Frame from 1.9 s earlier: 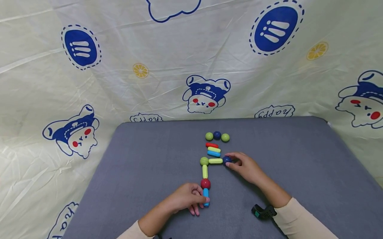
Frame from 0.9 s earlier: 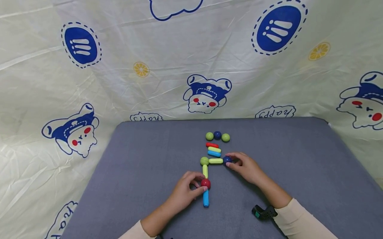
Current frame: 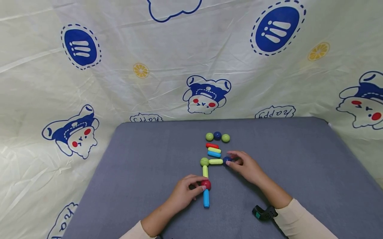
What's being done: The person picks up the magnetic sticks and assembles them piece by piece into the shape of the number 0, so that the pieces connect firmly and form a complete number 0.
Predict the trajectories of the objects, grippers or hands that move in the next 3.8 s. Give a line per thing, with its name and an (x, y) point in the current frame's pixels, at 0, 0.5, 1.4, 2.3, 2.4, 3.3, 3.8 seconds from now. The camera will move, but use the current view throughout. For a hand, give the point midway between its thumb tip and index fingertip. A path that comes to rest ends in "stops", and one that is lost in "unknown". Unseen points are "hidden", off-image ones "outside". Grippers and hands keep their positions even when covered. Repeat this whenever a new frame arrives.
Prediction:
green magnetic ball: (226, 138) (226, 138) (225, 138) (226, 146) (225, 150) (213, 197) (207, 213)
right hand: (233, 156) (235, 151) (232, 137) (232, 145) (231, 149) (219, 194) (213, 210)

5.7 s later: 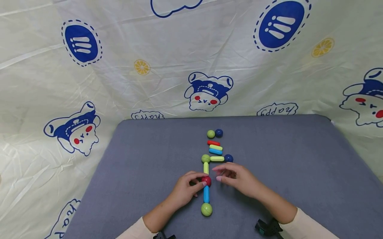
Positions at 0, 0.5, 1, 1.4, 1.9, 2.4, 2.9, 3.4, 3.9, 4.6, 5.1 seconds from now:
light blue magnetic stick: (215, 151) (215, 151) (215, 151) (215, 152) (215, 151) (219, 158) (220, 184) (218, 202) stops
left hand: (214, 178) (214, 177) (214, 178) (214, 178) (214, 178) (213, 176) (211, 174) (211, 174) (211, 174) (208, 175) (212, 199)
right hand: (221, 173) (226, 151) (224, 149) (223, 150) (224, 150) (228, 157) (227, 183) (225, 199) (225, 201) stops

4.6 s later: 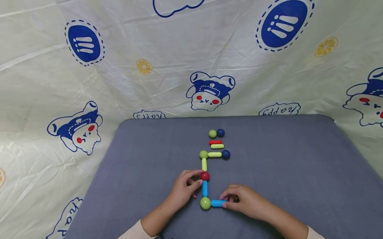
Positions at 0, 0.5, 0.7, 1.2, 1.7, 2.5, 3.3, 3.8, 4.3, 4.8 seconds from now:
dark blue magnetic ball: (221, 133) (221, 133) (221, 133) (221, 133) (221, 133) (221, 133) (231, 138) (243, 158) (241, 184) (234, 201)
left hand: (210, 175) (213, 199) stops
right hand: (226, 201) (226, 202) (226, 201) (227, 183) (235, 145) (227, 131) (237, 137) (249, 155) (245, 181) (239, 199)

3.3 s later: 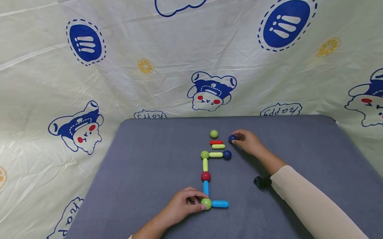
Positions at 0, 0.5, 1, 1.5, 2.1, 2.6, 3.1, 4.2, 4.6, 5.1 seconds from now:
dark blue magnetic ball: (232, 139) (245, 158) (243, 184) (235, 202) (234, 204) stops
right hand: (238, 138) (250, 156) (247, 182) (240, 199) (239, 202) (239, 202) (238, 196) (231, 149) (228, 146) (225, 145)

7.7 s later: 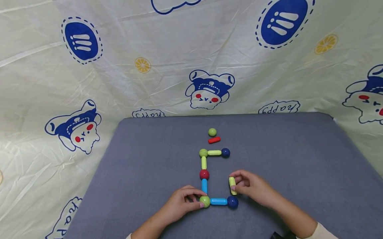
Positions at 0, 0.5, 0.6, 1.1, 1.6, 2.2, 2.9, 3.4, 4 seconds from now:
right hand: (235, 180) (234, 182) (235, 182) (234, 182) (234, 183) (235, 179) (233, 149) (224, 137) (218, 131)

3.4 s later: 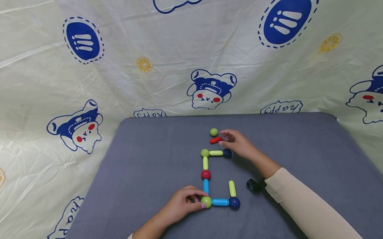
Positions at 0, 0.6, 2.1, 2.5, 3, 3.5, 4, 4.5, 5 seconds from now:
green magnetic ball: (214, 132) (214, 133) (229, 145) (230, 163) (230, 174) stops
right hand: (225, 137) (220, 131) (235, 144) (235, 161) (235, 172) stops

